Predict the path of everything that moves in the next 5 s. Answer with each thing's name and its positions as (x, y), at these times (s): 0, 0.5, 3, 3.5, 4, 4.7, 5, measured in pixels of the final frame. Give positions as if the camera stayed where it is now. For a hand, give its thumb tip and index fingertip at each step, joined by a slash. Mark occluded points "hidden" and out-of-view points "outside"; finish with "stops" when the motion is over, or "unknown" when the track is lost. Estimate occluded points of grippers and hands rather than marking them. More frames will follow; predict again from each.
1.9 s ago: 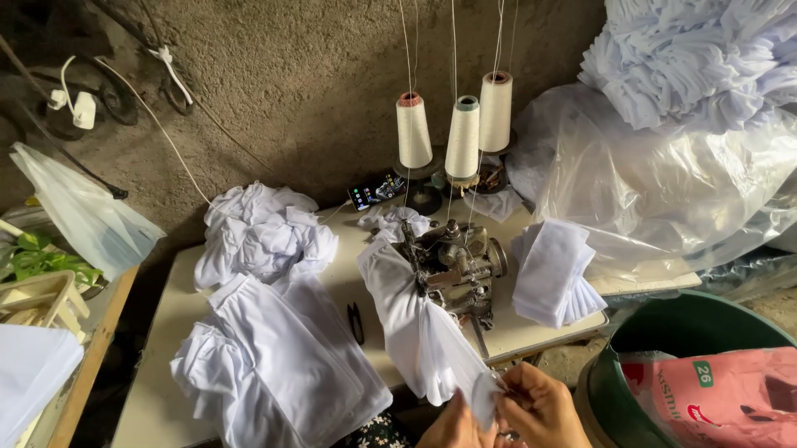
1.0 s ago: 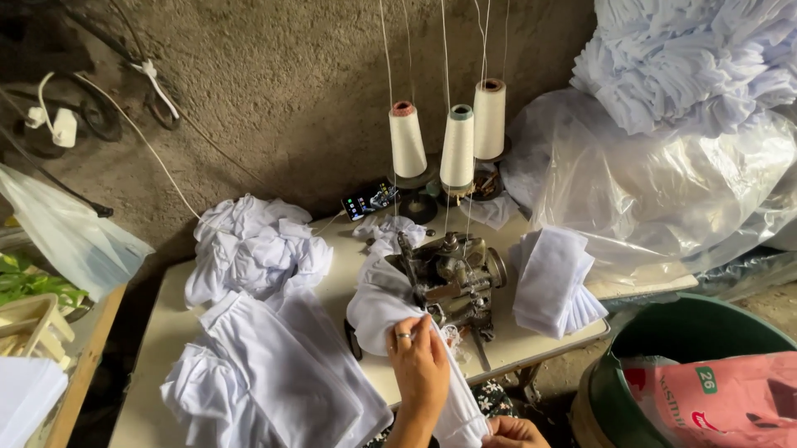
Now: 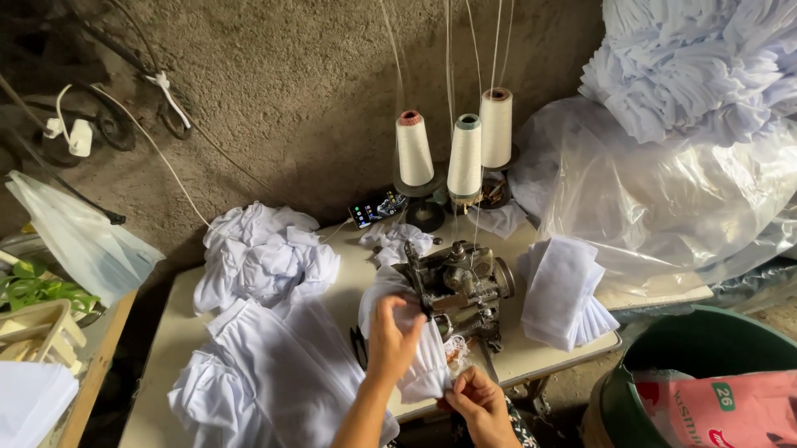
white fabric shorts: (411, 342) (406, 327) (451, 410) outside outside (270, 419) (270, 418)
left hand: (421, 317)/(409, 306) (384, 272)/(383, 271) unknown
right hand: (448, 391)/(459, 394) (438, 361)/(431, 349) (496, 362)/(498, 363) (489, 439)/(441, 409) (369, 364)/(361, 367) (336, 409)/(335, 372) (345, 427)/(345, 387)

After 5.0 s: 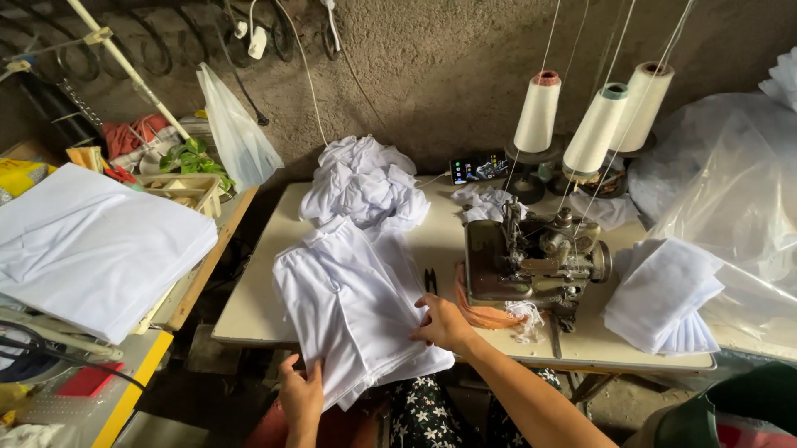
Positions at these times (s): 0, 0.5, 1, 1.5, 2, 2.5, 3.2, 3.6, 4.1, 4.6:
white fabric shorts: (349, 314) (350, 302) stops
left hand: (317, 360)/(296, 357) (412, 348)/(407, 346) (398, 345)/(400, 342) (396, 348)/(395, 353) (405, 344)/(397, 340) (411, 343)/(373, 324) (399, 343)/(397, 338) (375, 342)/(389, 339) (404, 345)/(402, 336) (394, 333)/(396, 326)
right hand: (409, 340)/(415, 310) (429, 331)/(426, 338) (419, 340)/(416, 334) (420, 339)/(423, 329) (419, 337)/(423, 324) (424, 338)/(427, 323) (422, 335)/(425, 327) (424, 334)/(421, 328) (423, 332)/(422, 326) (421, 330)/(424, 322)

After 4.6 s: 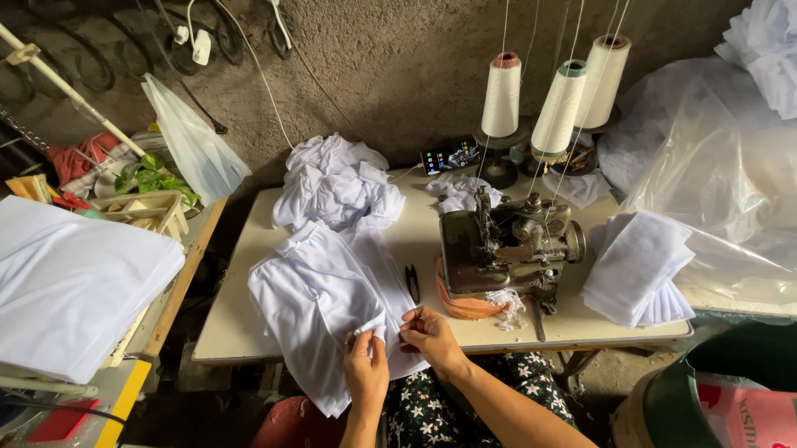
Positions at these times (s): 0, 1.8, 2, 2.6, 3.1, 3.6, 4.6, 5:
white fabric shorts: hidden hidden hidden (475, 349) (484, 347) (540, 376) (456, 336) (444, 332)
left hand: (375, 337)/(376, 330) (383, 207)/(387, 203) (370, 158)/(368, 156) (461, 306)/(466, 256) (432, 309)/(429, 310) (520, 375)/(531, 376) (466, 278)/(467, 267) (444, 278)/(443, 270)

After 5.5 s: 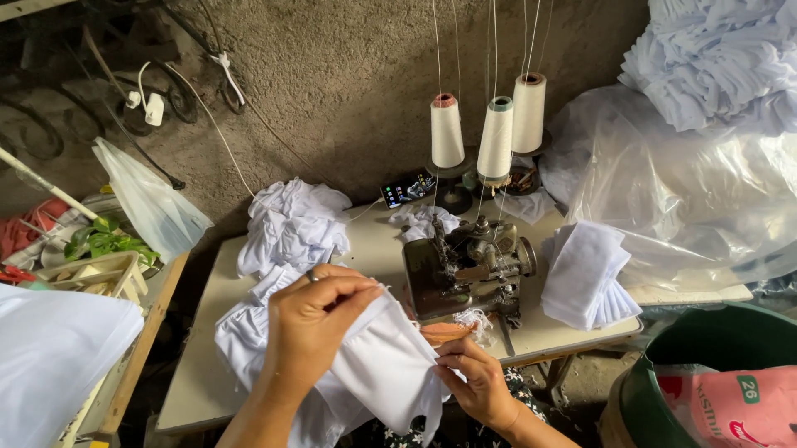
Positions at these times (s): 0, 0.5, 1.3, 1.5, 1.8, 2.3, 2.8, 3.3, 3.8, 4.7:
white fabric shorts: (389, 361) (404, 352) (457, 369) (462, 370) (463, 369) (458, 357) (447, 348) (449, 339) (442, 328) (443, 320)
left hand: (378, 294)/(376, 288) (384, 283)/(384, 281) (460, 320)/(451, 291) (471, 328)/(454, 290) (450, 314)/(454, 288) (458, 307)/(457, 292) (460, 311)/(456, 294) (462, 311)/(458, 298) (464, 304)/(425, 259) (432, 390)/(423, 393)
right hand: (437, 367)/(437, 362) (454, 383)/(460, 382) (486, 422)/(485, 421) (493, 412)/(492, 410) (496, 406)/(497, 404) (482, 403)/(484, 400) (469, 371)/(472, 374) (468, 343)/(468, 346) (464, 319)/(465, 327) (495, 384)/(497, 385)

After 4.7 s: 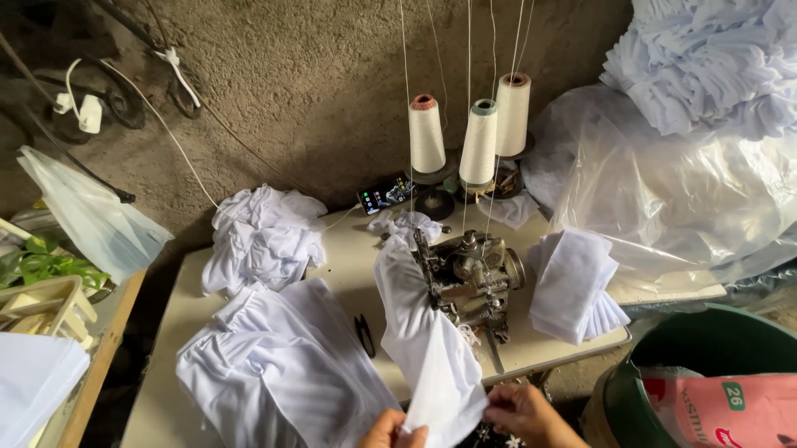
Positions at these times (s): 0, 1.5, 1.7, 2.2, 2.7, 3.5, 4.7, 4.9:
white fabric shorts: (426, 342) (439, 338) (440, 339) (422, 326) (429, 331) (406, 308) (408, 292) (405, 288)
right hand: (484, 411)/(486, 411) (533, 410)/(519, 412) (538, 404)/(539, 401) (497, 436)/(500, 436) unknown

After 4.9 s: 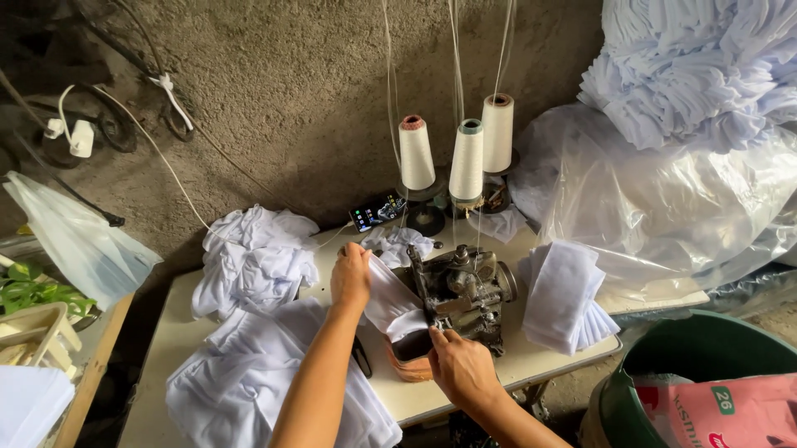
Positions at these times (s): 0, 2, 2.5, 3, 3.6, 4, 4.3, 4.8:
white fabric shorts: (396, 305) outside (232, 434) (263, 424) (264, 424) (246, 412) (146, 402) (227, 394)
stack of white garments: hidden hidden hidden hidden (265, 428) (246, 415) (147, 407) (227, 394)
right hand: (431, 347)/(433, 326) (455, 420)/(414, 429) (239, 332)/(238, 325) (332, 415)/(341, 402) (336, 437)/(350, 429) (300, 425)/(303, 419) (197, 315)/(219, 321) (192, 229)/(213, 218)

